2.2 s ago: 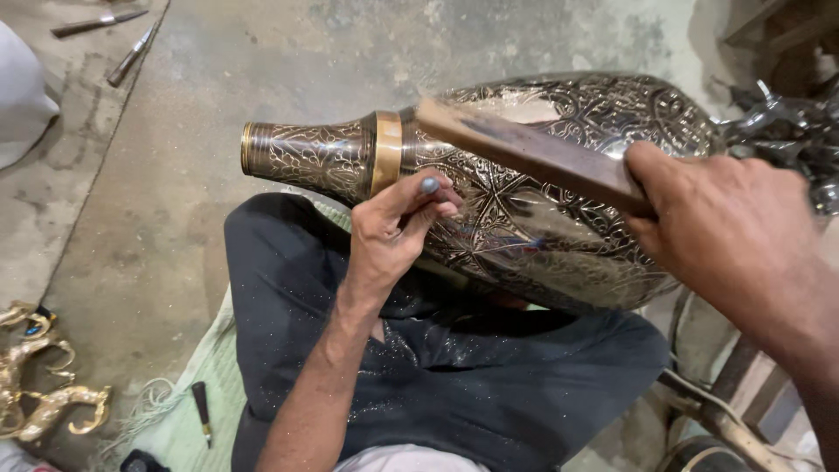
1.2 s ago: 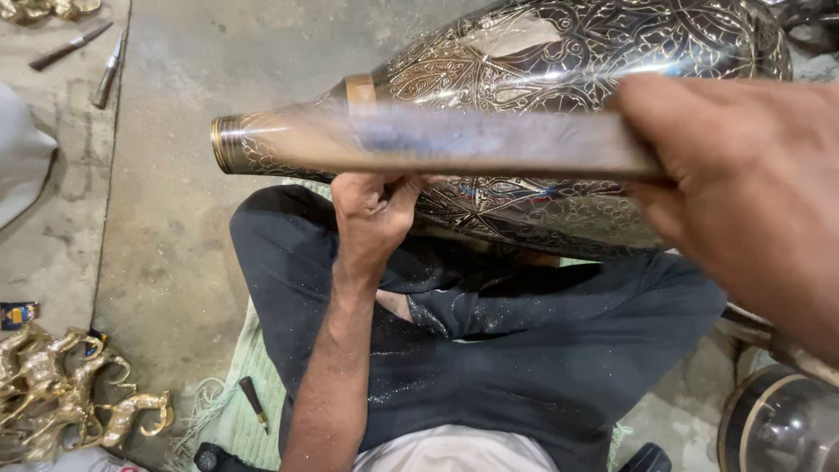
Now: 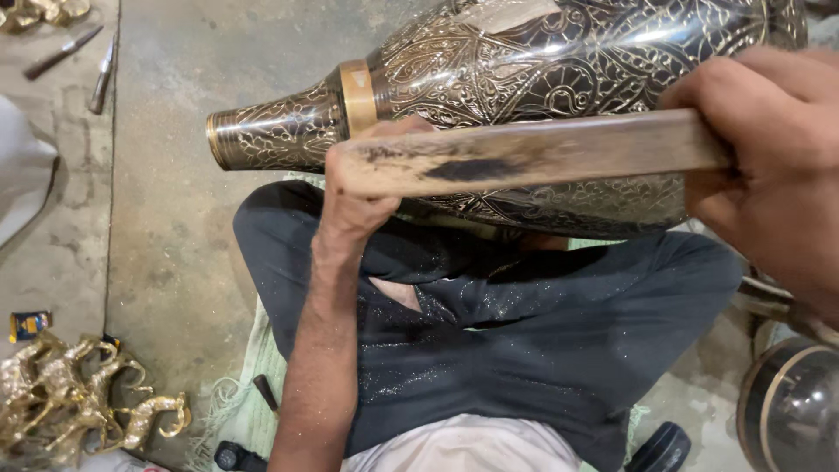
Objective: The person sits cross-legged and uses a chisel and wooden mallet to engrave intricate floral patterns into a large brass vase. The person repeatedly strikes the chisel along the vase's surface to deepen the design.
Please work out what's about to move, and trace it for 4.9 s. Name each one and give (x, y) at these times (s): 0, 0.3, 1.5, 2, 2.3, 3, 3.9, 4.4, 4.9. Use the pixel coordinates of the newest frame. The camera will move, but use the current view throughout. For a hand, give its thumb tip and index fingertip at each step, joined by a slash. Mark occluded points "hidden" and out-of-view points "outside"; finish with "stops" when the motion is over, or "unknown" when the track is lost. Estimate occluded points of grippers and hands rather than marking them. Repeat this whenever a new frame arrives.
wooden mallet stick: (544, 151) (587, 127) (559, 151) (588, 107) (625, 97) (421, 64) (419, 100) (488, 133) (473, 151)
red-banded engraving chisel: hidden (429, 146) hidden (363, 93) (404, 128) (416, 156) hidden hidden hidden
left hand: (417, 175)/(420, 132) (440, 156)/(443, 131) (431, 145)/(444, 136) (394, 113)/(388, 95) (432, 140)/(418, 120) (441, 163)/(427, 139) (443, 165)/(442, 158) (446, 164)/(446, 139) (433, 176)/(441, 156)
right hand: (695, 165)/(683, 113) (652, 185)/(671, 147) (665, 186)/(679, 162) (681, 176)/(695, 127) (686, 160)/(707, 103) (628, 101)/(637, 76) (635, 130)/(650, 94) (614, 128)/(636, 94) (601, 115)/(623, 96)

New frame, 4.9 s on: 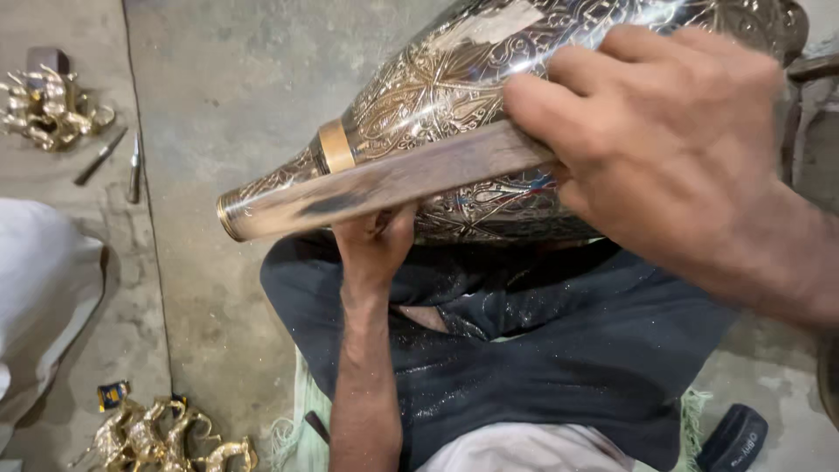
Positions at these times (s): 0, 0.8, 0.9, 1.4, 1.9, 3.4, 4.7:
wooden mallet stick: (413, 177) (469, 167) (507, 138) (496, 141) (711, 80) (690, 176) (740, 205)
red-banded engraving chisel: hidden hidden hidden hidden (310, 123) (538, 206) (538, 209)
left hand: (410, 195)/(411, 176) (407, 194)/(410, 177) (412, 190)/(416, 171) (410, 190)/(423, 174) (354, 137)/(341, 106) (519, 219)/(556, 205) (518, 224)/(548, 205)
right hand: (529, 117)/(540, 97) (611, 108)/(606, 81) (629, 105)/(614, 74) (671, 122)/(639, 80) (689, 177)/(714, 163) (687, 265)/(703, 228) (671, 247)/(684, 232)

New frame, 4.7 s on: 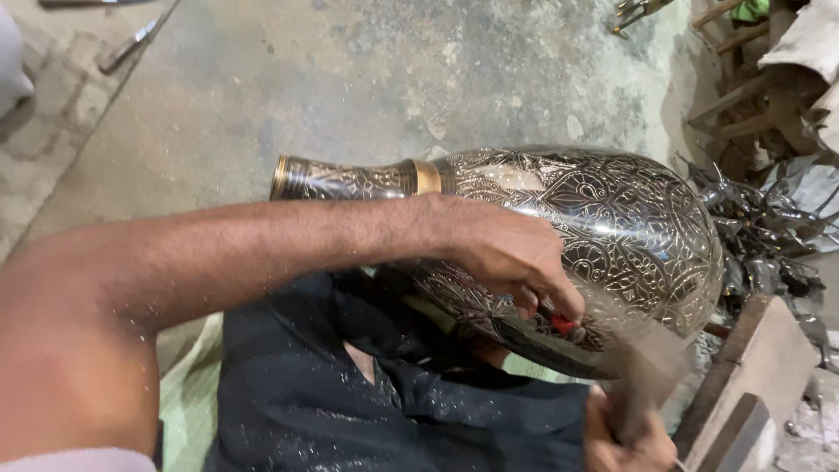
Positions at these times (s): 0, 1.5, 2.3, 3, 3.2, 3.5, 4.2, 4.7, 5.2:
wooden mallet stick: (642, 387) (602, 367) (736, 463) (736, 426) (643, 394) (632, 388) (710, 450) (656, 415) (697, 459)
right hand: (585, 395)/(600, 388) (582, 423)/(604, 400) (604, 409)/(626, 394) (597, 414)/(617, 423) (600, 419)/(615, 423) (589, 418)/(606, 419) (590, 416)/(610, 408) (602, 426)/(619, 413) (609, 427)/(628, 403)

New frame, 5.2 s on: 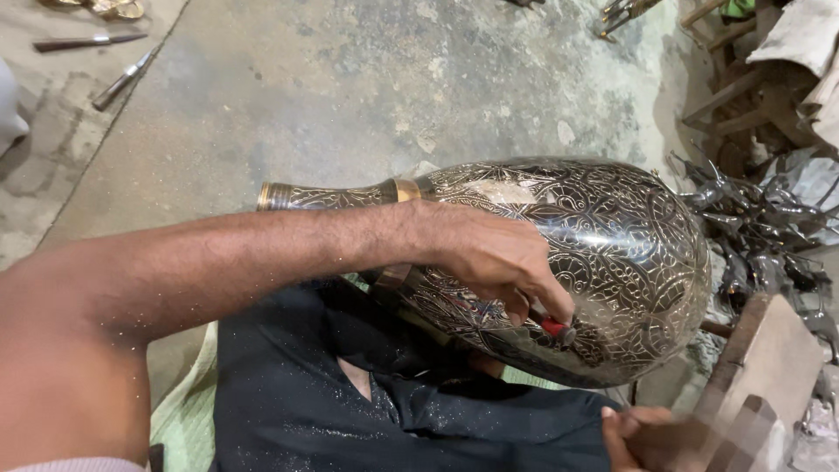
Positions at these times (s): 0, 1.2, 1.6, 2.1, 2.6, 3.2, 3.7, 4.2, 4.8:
wooden mallet stick: (701, 446) (666, 460) (663, 466) (584, 416) (622, 426) (622, 442) (576, 436) outside (614, 412)
red-banded engraving chisel: (551, 325) (543, 333) (540, 338) (540, 344) (541, 350) (537, 347) (542, 351) (561, 258) (544, 283)
left hand: (526, 327)/(553, 327) (523, 338)/(539, 332) (521, 340)/(533, 333) (524, 343)/(525, 332) (522, 349)/(527, 344) (516, 342)/(543, 353) (524, 341)/(542, 363) (539, 266)/(578, 259) (534, 300)/(563, 284)
right hand: (612, 419)/(629, 394) (596, 432)/(600, 408) (589, 428)/(600, 408) (587, 426)/(600, 411) (583, 424)/(598, 413) (577, 428)/(596, 422) (574, 436)/(594, 433) outside (563, 463)/(567, 449)

